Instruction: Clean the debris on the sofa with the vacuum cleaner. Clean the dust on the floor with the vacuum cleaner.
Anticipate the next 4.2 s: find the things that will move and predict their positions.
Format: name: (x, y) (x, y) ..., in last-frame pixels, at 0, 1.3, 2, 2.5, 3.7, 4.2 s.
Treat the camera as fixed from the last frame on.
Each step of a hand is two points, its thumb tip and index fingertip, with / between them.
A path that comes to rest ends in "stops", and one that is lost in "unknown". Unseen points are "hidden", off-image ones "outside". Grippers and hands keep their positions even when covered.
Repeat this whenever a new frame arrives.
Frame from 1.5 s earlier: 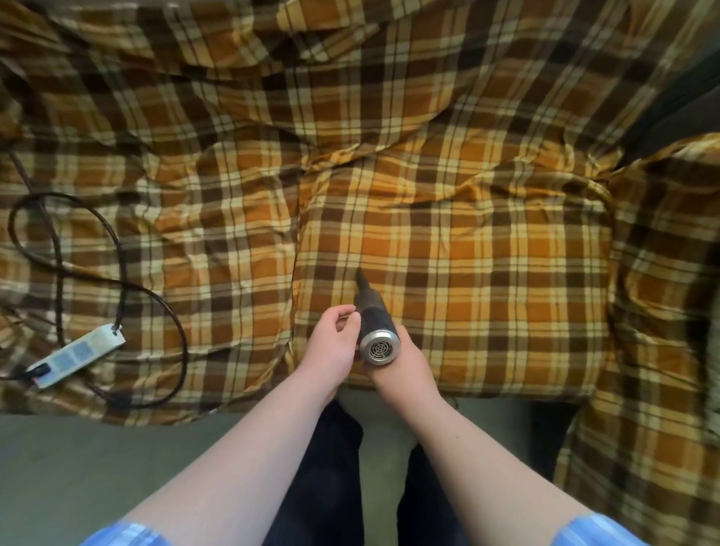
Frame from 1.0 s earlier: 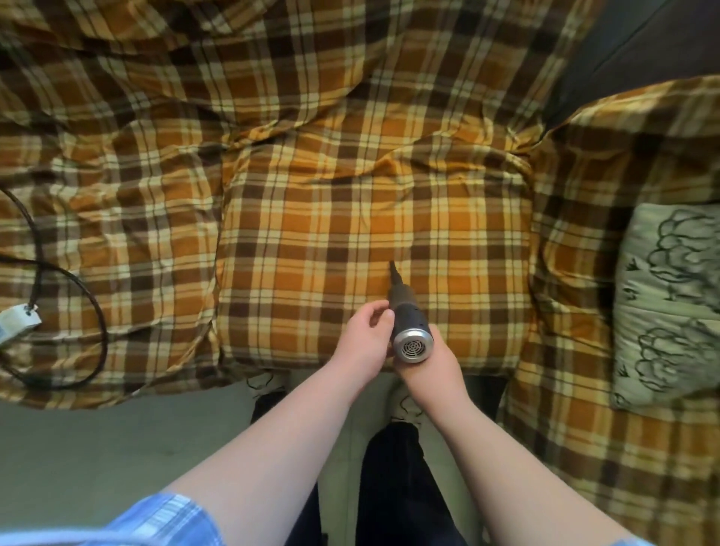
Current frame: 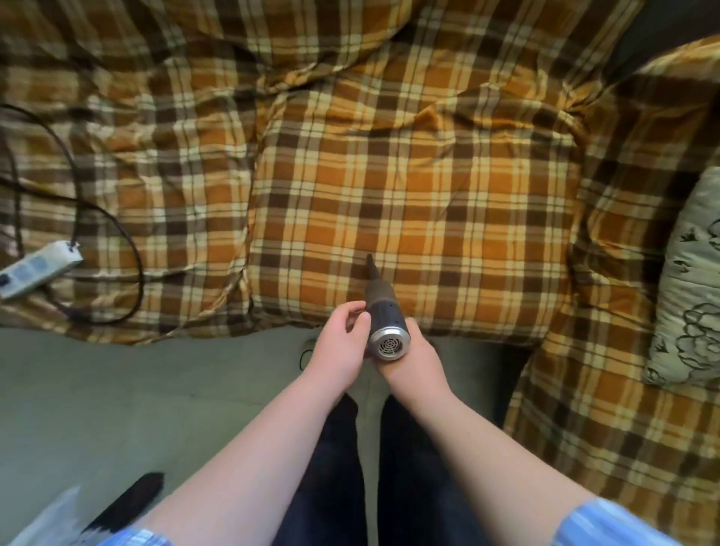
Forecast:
black handheld vacuum cleaner: (384, 312) (530, 368) (340, 386) (362, 450) (376, 386) (380, 397)
left hand: (370, 312)/(369, 305) (513, 366)/(507, 352) (325, 401)/(324, 387) (355, 469)/(352, 456) (375, 396)/(370, 393) (380, 409)/(374, 404)
right hand: (370, 345)/(386, 331) (505, 400)/(525, 395) (349, 428)/(355, 404) (386, 481)/(379, 459) (397, 397)/(387, 387) (401, 402)/(394, 396)

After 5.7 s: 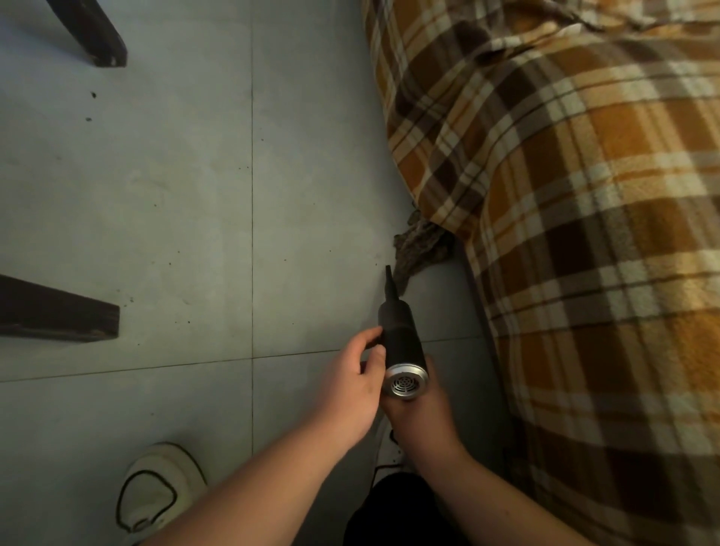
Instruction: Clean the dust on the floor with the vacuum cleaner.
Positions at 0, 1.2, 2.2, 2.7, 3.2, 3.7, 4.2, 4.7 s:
black handheld vacuum cleaner: (399, 340) (228, 405) (177, 385) (194, 345) (138, 355) (139, 341) (160, 314) (160, 297)
left hand: (379, 347)/(385, 327) (209, 425)/(210, 406) (155, 409)/(158, 386) (171, 362)/(176, 342) (115, 379)/(116, 359) (118, 364)/(120, 345) (138, 334)/(144, 315) (131, 312)/(146, 295)
right hand: (372, 388)/(393, 358) (242, 462)/(247, 428) (190, 435)/(193, 401) (200, 397)/(211, 366) (156, 403)/(165, 369) (156, 391)/(164, 361) (164, 363)/(177, 336) (167, 345)/(179, 322)

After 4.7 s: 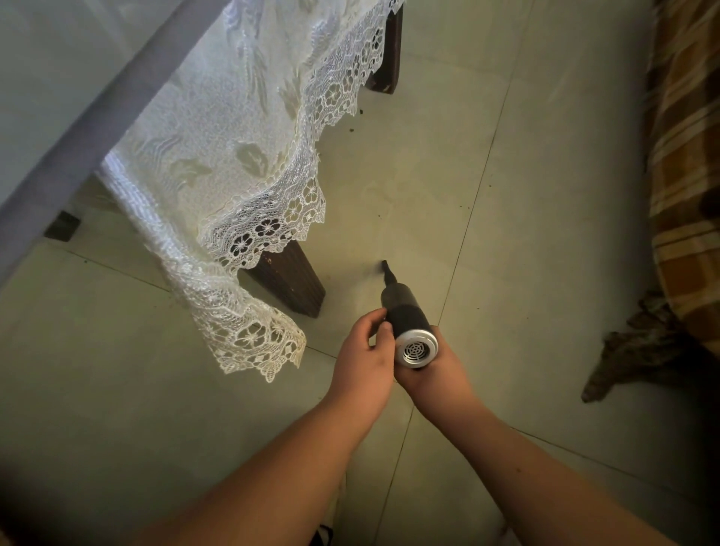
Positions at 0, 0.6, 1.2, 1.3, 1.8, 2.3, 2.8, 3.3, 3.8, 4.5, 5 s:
black handheld vacuum cleaner: (405, 315) (402, 292) (351, 316) (358, 310) (392, 240) (429, 216) (502, 215) (494, 227) (523, 210) (557, 285) (564, 268)
left hand: (390, 322)/(398, 309) (374, 309)/(393, 295) (356, 366)/(344, 330) (362, 361)/(350, 323) (392, 281)/(380, 251) (420, 256)/(412, 228) (500, 255)/(496, 226) (499, 267)/(476, 231) (523, 262)/(509, 225) (554, 342)/(542, 285) (560, 322)/(546, 269)
right hand: (387, 358)/(404, 341) (389, 334)/(402, 317) (346, 366)/(355, 330) (353, 358)/(361, 325) (381, 276)/(394, 263) (411, 252)/(423, 244) (491, 250)/(496, 239) (481, 267)/(484, 259) (500, 248)/(516, 232) (528, 331)/(540, 310) (534, 312)/(548, 290)

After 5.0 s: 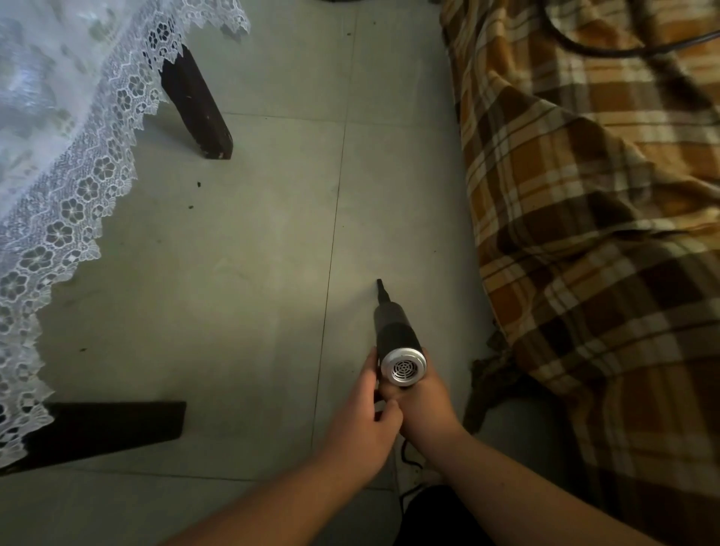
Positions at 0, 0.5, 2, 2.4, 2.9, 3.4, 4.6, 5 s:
black handheld vacuum cleaner: (395, 335) (420, 351) (434, 268) (442, 278) (415, 237) (403, 241) (196, 201) (198, 185)
left hand: (396, 399)/(378, 342) (416, 413)/(401, 352) (422, 312)/(420, 280) (435, 328)/(431, 287) (402, 278)/(402, 248) (390, 288)/(392, 256) (219, 232)/(204, 220) (215, 217)/(203, 203)
right hand: (377, 388)/(388, 360) (399, 404)/(410, 382) (406, 303)/(417, 291) (413, 315)/(427, 304) (395, 272)/(407, 259) (385, 281)/(394, 268) (210, 243)/(217, 223) (208, 225)/(216, 211)

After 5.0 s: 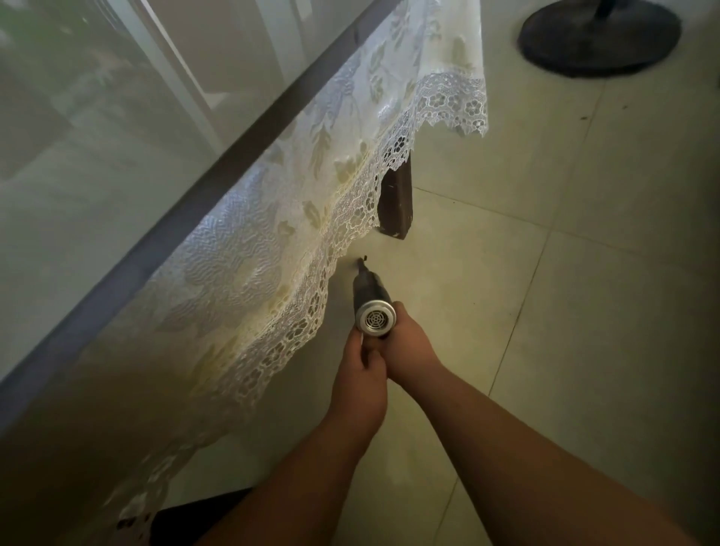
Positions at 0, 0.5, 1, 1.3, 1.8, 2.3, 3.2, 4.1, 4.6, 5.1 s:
black handheld vacuum cleaner: (370, 295) (379, 290) (567, 318) (608, 335) (545, 365) (645, 381) outside outside outside outside
left hand: (378, 348)/(369, 316) (383, 344)/(376, 314) (548, 377)/(547, 345) (591, 393)/(586, 359) (536, 438)/(526, 395) (600, 445)/(611, 421) outside outside outside outside
right hand: (365, 338)/(378, 321) (371, 330)/(384, 314) (533, 356)/(546, 346) (569, 376)/(581, 365) (515, 414)/(530, 395) (609, 417)/(623, 409) outside outside outside outside

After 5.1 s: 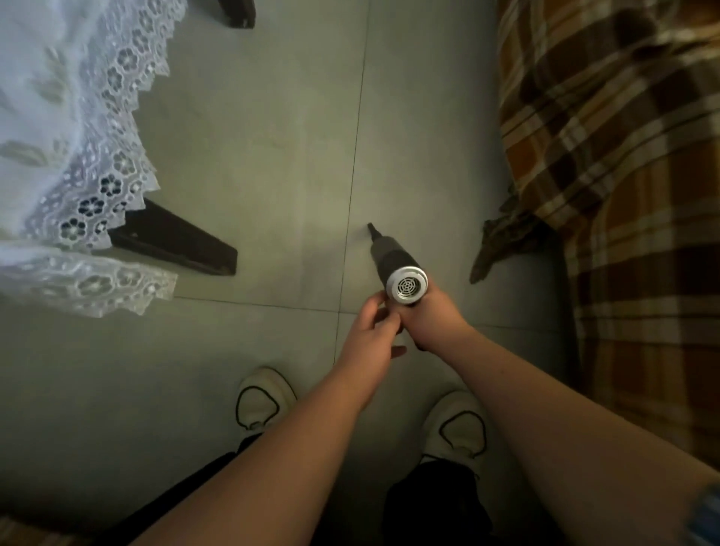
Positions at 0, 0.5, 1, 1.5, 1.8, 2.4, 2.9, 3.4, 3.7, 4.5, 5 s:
black handheld vacuum cleaner: (393, 262) (412, 398) (522, 440) (468, 428) (400, 423) (398, 435) (349, 444) (303, 403) (293, 409) (205, 386) (185, 364)
left hand: (397, 309)/(393, 289) (411, 461)/(414, 438) (479, 483)/(503, 462) (452, 485)/(457, 452) (400, 485)/(396, 454) (336, 465)/(345, 441) (332, 451)/(333, 392) (229, 408)/(227, 385) (230, 409)/(229, 383) (188, 407)/(184, 387) (169, 392)/(172, 369)
right hand: (386, 300)/(395, 281) (398, 440)/(409, 412) (478, 462)/(497, 443) (443, 466)/(453, 446) (389, 468)/(397, 446) (403, 484)/(408, 474) (355, 487)/(363, 464) (321, 445)/(320, 421) (307, 451)/(310, 422) (225, 423)/(222, 396) (204, 402)/(204, 376)

